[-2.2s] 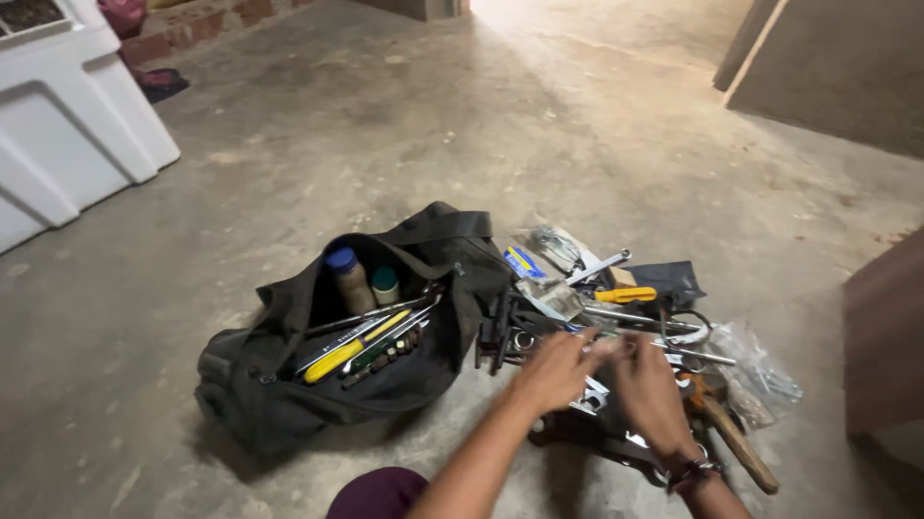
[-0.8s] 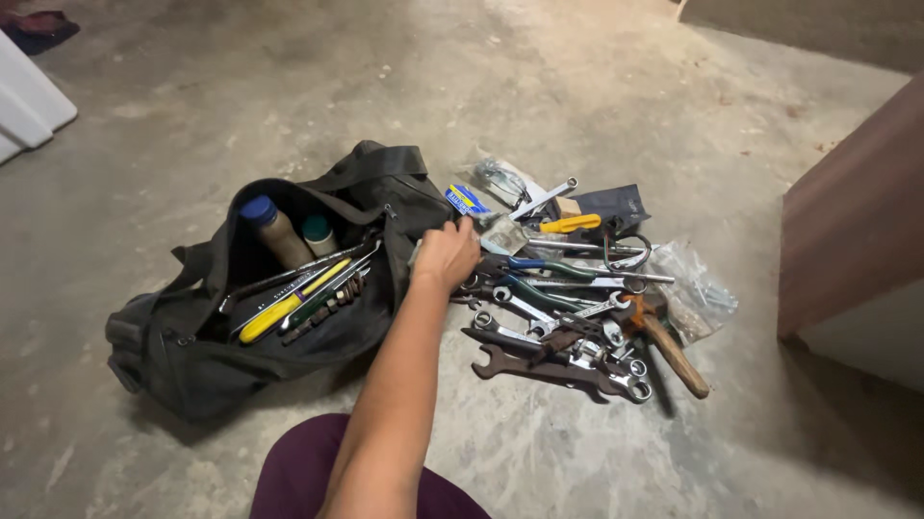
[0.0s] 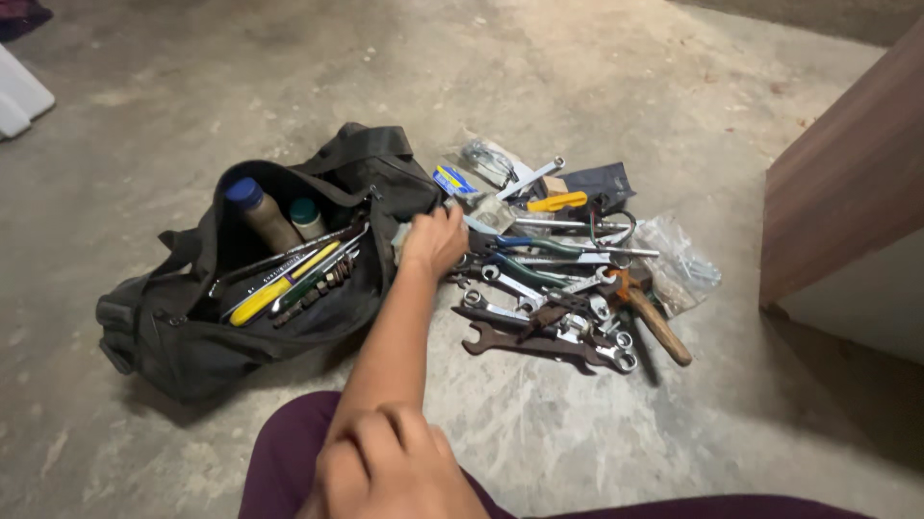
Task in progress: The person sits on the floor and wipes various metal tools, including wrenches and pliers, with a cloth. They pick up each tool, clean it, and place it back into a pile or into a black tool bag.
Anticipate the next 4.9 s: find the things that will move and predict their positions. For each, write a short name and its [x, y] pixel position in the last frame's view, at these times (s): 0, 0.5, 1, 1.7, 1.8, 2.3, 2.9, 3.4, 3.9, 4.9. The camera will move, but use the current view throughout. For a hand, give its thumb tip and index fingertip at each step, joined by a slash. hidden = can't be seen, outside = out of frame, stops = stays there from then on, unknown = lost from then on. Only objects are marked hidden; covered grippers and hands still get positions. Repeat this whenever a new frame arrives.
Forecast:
dirty blue-grey cloth: [401, 238] [401, 242] [508, 265] [643, 273] [647, 272] [641, 269] [618, 268] [574, 270] [595, 294] [565, 269]
silver open-ended wrench: [585, 284] [585, 284] [585, 284] [585, 284] [585, 284] [587, 276] [549, 264] [544, 294] [540, 287] [518, 306]
left hand: [456, 240]/[451, 234] [458, 255]/[451, 244] [509, 236]/[504, 234] [566, 282]/[562, 278] [573, 286]/[565, 279] [580, 287]/[574, 273] [548, 267]/[540, 269] [548, 299]/[544, 294] [542, 292]/[536, 291] [482, 267]/[531, 288]
right hand: [361, 495]/[333, 483] [421, 453]/[393, 450] [587, 287]/[585, 259] [637, 279]/[643, 256] [651, 279]/[652, 253] [632, 283]/[653, 258] [618, 257]/[645, 238] [578, 268]/[583, 252] [608, 257]/[598, 249] [550, 278]/[558, 243]

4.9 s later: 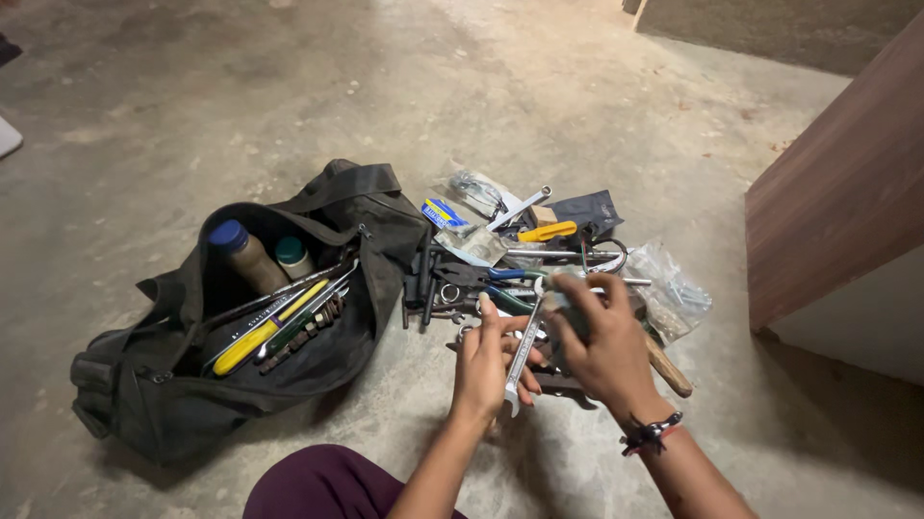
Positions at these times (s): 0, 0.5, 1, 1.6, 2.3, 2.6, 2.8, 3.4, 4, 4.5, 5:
dirty blue-grey cloth: [569, 306] [522, 351] [523, 345] [580, 349] [527, 335] [590, 332] [531, 357] [522, 353] [526, 344] [560, 338] [573, 319]
silver open-ended wrench: [524, 347] [521, 317] [522, 322] [484, 325] [478, 316] [471, 323] [464, 325] [459, 323] [470, 317] [480, 312] [509, 322]
left hand: [483, 305]/[533, 323] [470, 301]/[513, 328] [459, 312]/[521, 330] [485, 307]/[488, 309] [484, 311]/[484, 305] [463, 315]/[459, 304] [463, 319]/[452, 307] [459, 318]/[446, 307] [474, 313]/[461, 302] [482, 304]/[480, 300] [514, 312]/[516, 303]
right hand: [554, 316]/[560, 279] [530, 371]/[510, 333] [522, 371]/[517, 329] [568, 334]/[565, 296] [531, 337]/[536, 308] [594, 299]/[595, 287] [531, 334]/[539, 314] [510, 354]/[534, 322] [533, 361]/[535, 335] [557, 319]/[555, 305] [570, 299]/[584, 261]

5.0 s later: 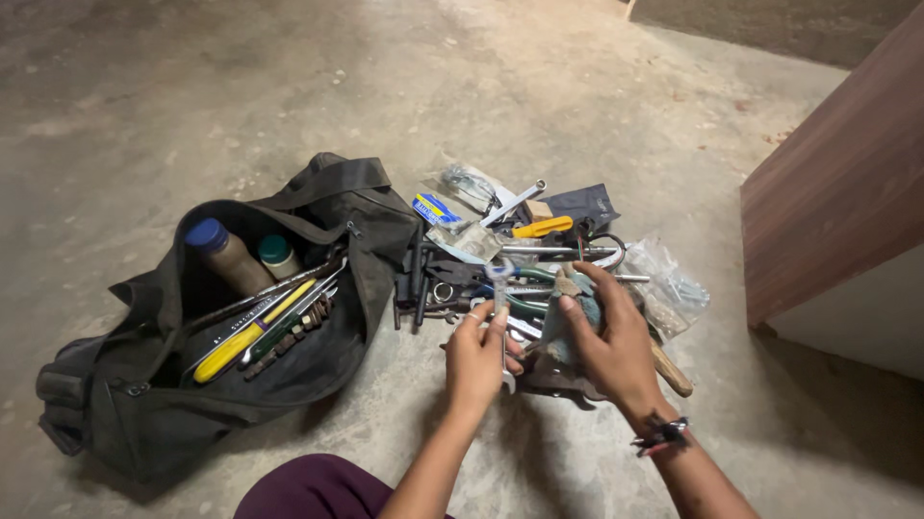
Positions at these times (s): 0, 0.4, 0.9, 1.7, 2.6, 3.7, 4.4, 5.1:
dirty blue-grey cloth: [567, 320] [565, 312] [604, 316] [580, 309] [539, 306] [564, 362] [512, 355] [518, 335]
silver open-ended wrench: [501, 323] [537, 343] [527, 323] [551, 341] [513, 346] [497, 298] [487, 315] [502, 339]
left hand: [506, 312]/[508, 303] [527, 345]/[537, 318] [517, 338]/[525, 328] [547, 346]/[549, 338] [485, 322]/[528, 342] [448, 293]/[468, 282] [435, 312]/[505, 313] [479, 324]/[512, 369]
right hand: [564, 300]/[579, 260] [559, 314]/[569, 276] [633, 266]/[616, 274] [580, 293]/[590, 273] [533, 338]/[531, 291] [558, 315]/[544, 311] [508, 377]/[486, 343] [524, 351]/[512, 313]

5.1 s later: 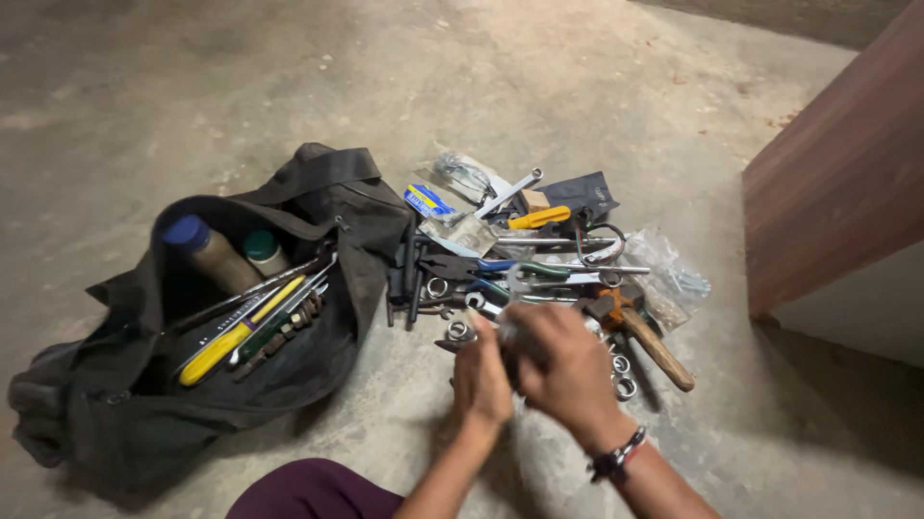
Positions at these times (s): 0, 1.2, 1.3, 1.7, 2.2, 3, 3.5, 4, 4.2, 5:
dirty blue-grey cloth: [520, 332] [559, 308] [571, 310] [515, 319] [552, 295] [572, 340] [590, 346] [549, 335] [591, 365] [593, 313]
silver open-ended wrench: [504, 334] [549, 353] [553, 355] [539, 343] [521, 327] [533, 328] [538, 336] [531, 326] [527, 345] [538, 319]
left hand: [479, 319]/[514, 364] [550, 345]/[540, 369] [565, 353]/[548, 379] [497, 315]/[507, 357] [515, 322]/[505, 343] [529, 335]/[507, 359] [535, 348]/[517, 355] [528, 340]/[513, 351] [519, 352]/[507, 362] [526, 326]/[517, 343]
right hand: [526, 347]/[514, 309] [555, 320]/[555, 291] [567, 312]/[567, 284] [516, 353]/[509, 320] [555, 304]/[565, 262] [574, 314]/[585, 277] [582, 324]/[570, 315] [549, 312]/[567, 289] [566, 338]/[560, 331] [592, 289]/[588, 260]

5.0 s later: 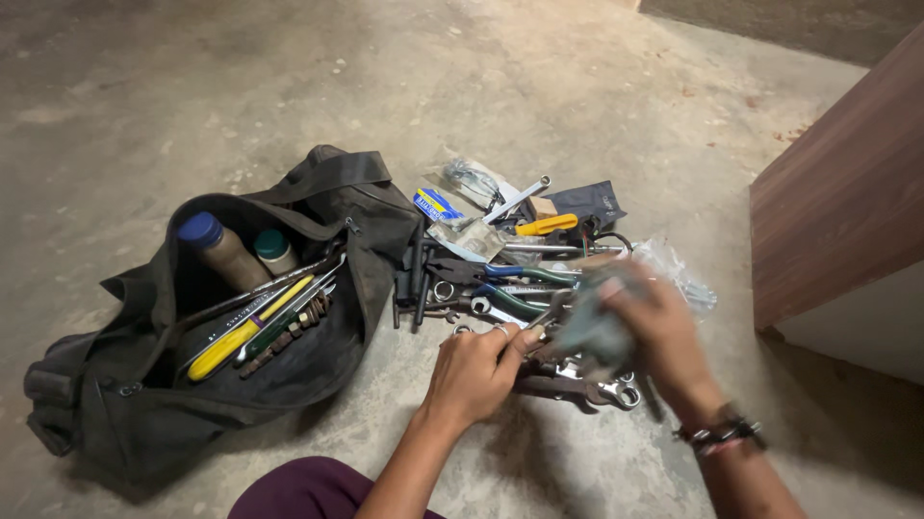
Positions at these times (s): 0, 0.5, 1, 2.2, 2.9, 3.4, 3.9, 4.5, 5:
dirty blue-grey cloth: [596, 320] [581, 330] [580, 317] [578, 308] [541, 349] [601, 338] [633, 288] [540, 306] [635, 276]
silver open-ended wrench: [541, 324] [547, 328] [541, 333] [545, 360] [559, 349] [584, 324] [546, 292] [516, 336] [563, 311]
left hand: [530, 331]/[520, 348] [541, 337]/[523, 360] [527, 330]/[521, 345] [533, 327]/[553, 357] [528, 325]/[495, 315] [523, 330]/[531, 326] [509, 326]/[510, 309] [501, 347]/[514, 325] [517, 352]/[532, 326]
right hand: [596, 296]/[593, 267] [589, 303]/[579, 319] [587, 306]/[596, 271] [581, 305]/[582, 261] [542, 354]/[542, 301] [591, 329]/[589, 272] [643, 281]/[651, 246] [555, 321]/[543, 287] [633, 269]/[644, 247]

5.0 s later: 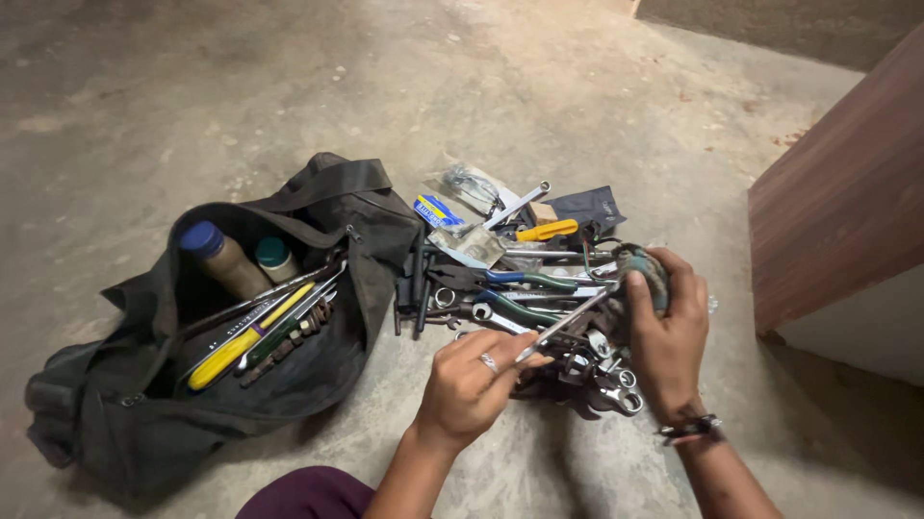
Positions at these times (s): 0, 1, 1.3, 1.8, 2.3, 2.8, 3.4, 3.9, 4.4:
dirty blue-grey cloth: [640, 284] [575, 283] [572, 284] [575, 289] [620, 283] [585, 288] [569, 303] [588, 314] [596, 321]
silver open-ended wrench: [569, 319] [543, 336] [542, 339] [542, 349] [551, 314] [545, 318] [535, 330] [547, 342] [545, 341]
left hand: [523, 360]/[538, 334] [526, 338]/[547, 364] [527, 336]/[543, 356] [515, 323]/[554, 353] [540, 331]/[555, 344] [529, 340]/[542, 352] [512, 352]/[518, 355] [525, 362]/[517, 368] [518, 356]/[519, 358]
right hand: [637, 277]/[648, 255] [573, 330]/[560, 297] [579, 334]/[559, 301] [574, 337]/[551, 305] [624, 306]/[641, 259] [585, 324]/[587, 282] [595, 340]/[567, 312] [605, 329]/[589, 288] [600, 326]/[586, 306]

